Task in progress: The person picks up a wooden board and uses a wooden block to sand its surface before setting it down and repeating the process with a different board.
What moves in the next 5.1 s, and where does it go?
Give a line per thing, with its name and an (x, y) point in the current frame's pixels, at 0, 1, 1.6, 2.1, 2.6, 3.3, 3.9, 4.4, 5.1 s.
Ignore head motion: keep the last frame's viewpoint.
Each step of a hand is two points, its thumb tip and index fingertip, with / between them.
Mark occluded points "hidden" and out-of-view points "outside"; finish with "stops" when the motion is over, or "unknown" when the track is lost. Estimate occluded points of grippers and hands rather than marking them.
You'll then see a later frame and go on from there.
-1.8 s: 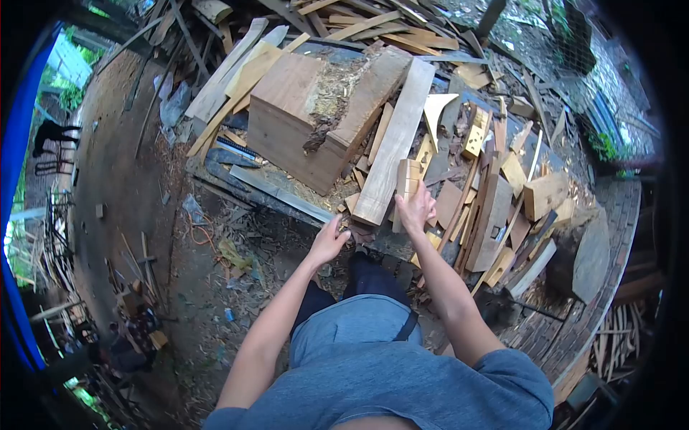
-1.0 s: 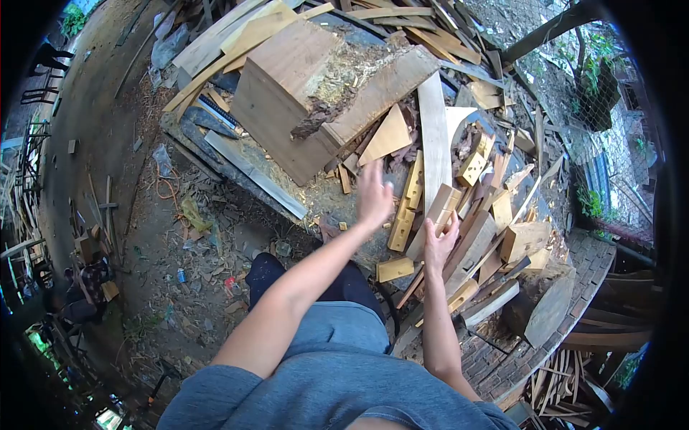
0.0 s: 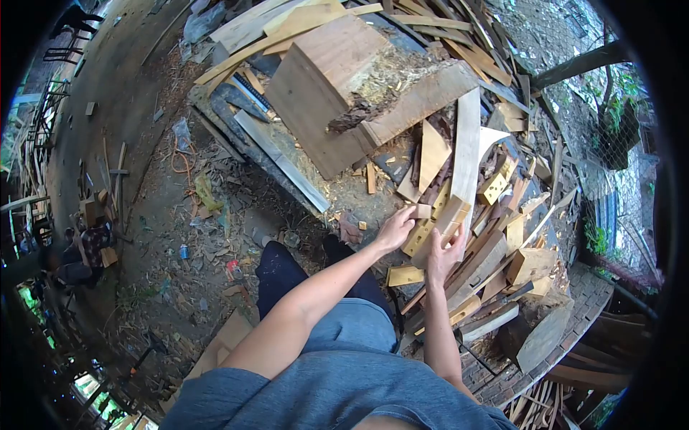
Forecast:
tan wooden sanding block: (442, 228) (309, 187) (296, 160) (293, 181) (306, 195) (254, 126) (269, 136) (310, 192) (292, 176)
small brown wood block: (422, 212) (408, 214) stops
left hand: (413, 220)/(405, 199) (325, 195)/(327, 177) (308, 161)/(301, 156) (300, 156)/(292, 162) (313, 189)/(307, 180) (260, 113)/(258, 116) (270, 123)/(267, 123) (319, 182)/(314, 183) (292, 158)/(289, 160)
right hand: (434, 232)/(459, 222) (311, 201)/(314, 184) (303, 183)/(307, 173) (306, 186)/(312, 175) (310, 209)/(314, 184) (261, 147)/(257, 135) (271, 152)/(265, 141) (315, 216)/(313, 205) (295, 192)/(293, 182)

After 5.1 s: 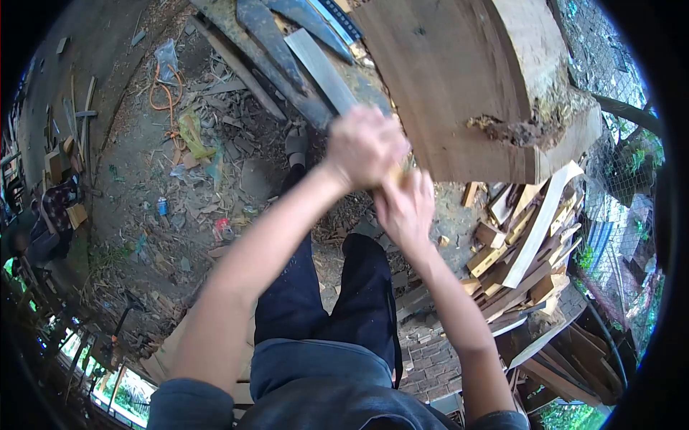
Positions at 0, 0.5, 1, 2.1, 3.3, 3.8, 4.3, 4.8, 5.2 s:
tan wooden sanding block: (389, 172) (320, 39) (408, 206) (343, 67) (384, 164) (314, 34) (408, 210) (313, 42) (397, 194)
left hand: (404, 148)/(391, 145) (323, 7)/(317, 19) (432, 202)/(423, 197) (355, 42)/(348, 38) (398, 139)/(387, 136) outside/(314, 14) (433, 201)/(422, 196) (313, 11)/(308, 21) (423, 184)/(412, 179)
right hand: (381, 192)/(384, 178) (318, 72)/(314, 50) (400, 237)/(405, 223) (335, 98)/(336, 78) (376, 187)/(376, 172) (309, 61)/(308, 42) (400, 239)/(403, 228) (313, 69)/(307, 50) (390, 225)/(395, 216)

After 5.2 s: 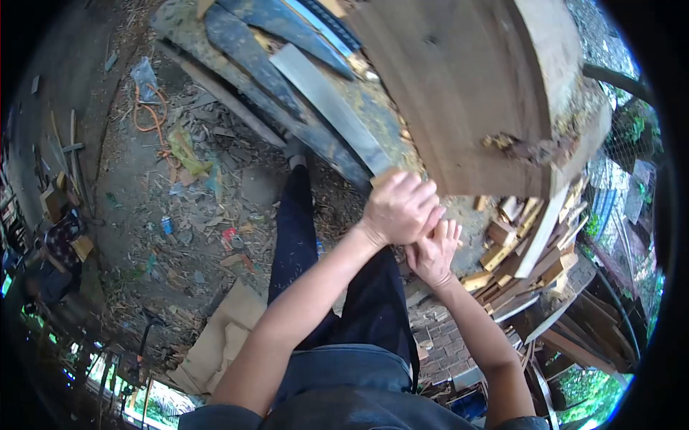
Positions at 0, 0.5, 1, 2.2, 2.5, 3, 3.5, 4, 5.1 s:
tan wooden sanding block: (411, 213) (357, 131) (327, 75) (394, 183) (394, 206) (401, 186) (316, 44) (421, 222) (319, 55)
left hand: (439, 206)/(427, 200) (371, 97)/(355, 102) (334, 41)/(322, 46) (409, 162)/(393, 160) (402, 178)/(393, 181) (413, 159)/(403, 154) outside/(305, 17) (450, 221)/(439, 220) (315, 10)/(312, 25)
right hand: (405, 240)/(410, 231) (356, 162)/(349, 134) (327, 112)/(317, 85) (387, 207)/(383, 181) (383, 212)/(386, 195) (388, 208)/(390, 186) (312, 82)/(311, 56) (417, 249)/(422, 234) (315, 92)/(316, 69)

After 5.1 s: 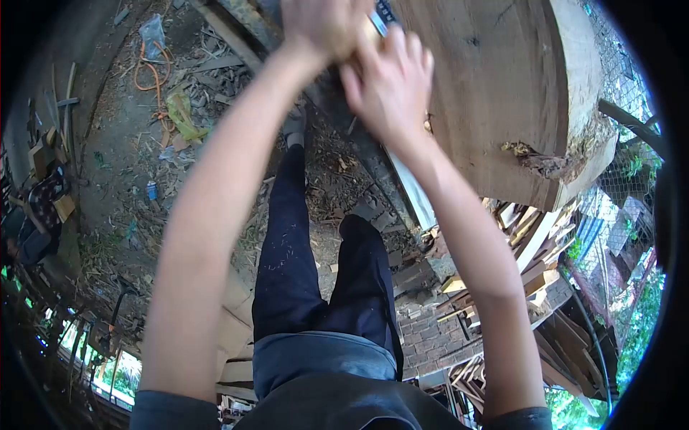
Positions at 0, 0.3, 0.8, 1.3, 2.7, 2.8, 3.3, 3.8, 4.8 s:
tan wooden sanding block: (362, 30) (406, 159) (360, 42) (444, 220) (483, 235) stops
narrow grey wooden slat: (407, 183) (407, 183) (407, 183) (397, 131) (408, 208) (407, 203) (389, 133) (391, 166) (391, 140)
left hand: outside (429, 132)/(410, 131) outside/(365, 4) (372, 158)/(409, 128) (392, 215)/(416, 205) (389, 213)/(415, 195) (393, 169)/(372, 144) (392, 189)/(402, 187) (416, 191)/(402, 162)
right hand: (349, 65)/(356, 43) (389, 182)/(396, 155) (350, 72)/(350, 44) (430, 241)/(451, 223) (424, 289)/(418, 261) (423, 283)/(421, 254) (417, 220)/(420, 192) (409, 246)/(424, 219) (416, 228)/(436, 206)

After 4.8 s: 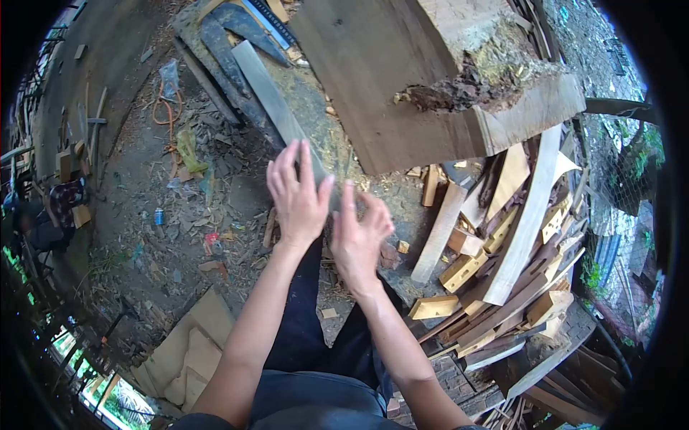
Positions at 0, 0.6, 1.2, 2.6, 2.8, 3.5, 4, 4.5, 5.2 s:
tan wooden sanding block: (439, 232) (441, 227) (348, 195) (329, 185) (331, 183) (290, 89) (354, 206) (242, 43) (267, 63)
narrow grey wooden slat: (285, 120) (293, 131) (255, 119) stops
left hand: (328, 173)/(298, 138) (343, 176)/(312, 137) (377, 221)/(374, 197) (304, 158)/(309, 140) (307, 163)/(309, 144) (297, 73)/(290, 69) (376, 202)/(367, 199) (246, 12)/(248, 20) (273, 41)/(272, 43)
right hand: (340, 217)/(350, 185) (424, 247)/(443, 222) (354, 231)/(359, 213) (342, 218)/(341, 187) (342, 215)/(357, 176) (288, 121)/(289, 98) (359, 241)/(361, 206) (247, 66)/(250, 52) (268, 92)/(267, 64)

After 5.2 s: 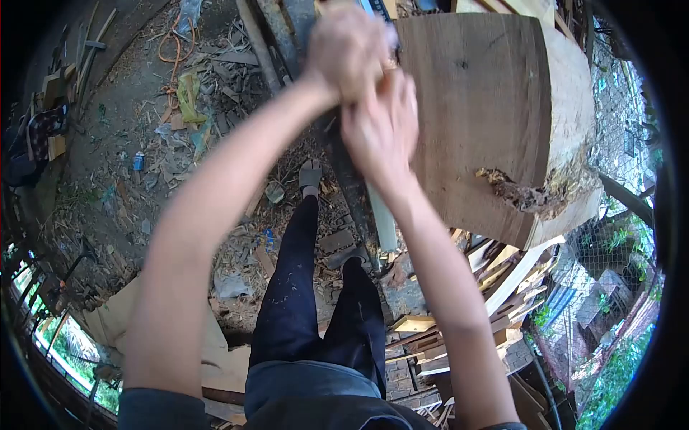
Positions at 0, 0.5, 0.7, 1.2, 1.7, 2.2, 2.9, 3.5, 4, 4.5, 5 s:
tan wooden sanding block: (366, 64) (390, 239) (385, 192) (380, 170) (360, 45) (384, 245) (373, 175) (376, 171) (378, 167) (390, 203) hidden
left hand: (394, 49)/(382, 43) (420, 249)/(408, 240) (415, 195)/(404, 188) (405, 164)/(395, 157) (384, 9)/(367, 11) (405, 253)/(403, 247) (420, 190)/(406, 173) (410, 40)/(393, 43) (402, 177)/(398, 166) (412, 216)/(409, 198) outside/(370, 8)
right hand: (351, 98)/(366, 66) (382, 264)/(407, 239) (377, 223)/(400, 186) (374, 210)/(395, 160) (345, 65)/(364, 34) (378, 271)/(394, 241) (362, 198)/(383, 167) (339, 69)/(351, 42) (375, 205)/(386, 165) (384, 229)/(397, 198) (332, 32)/outside

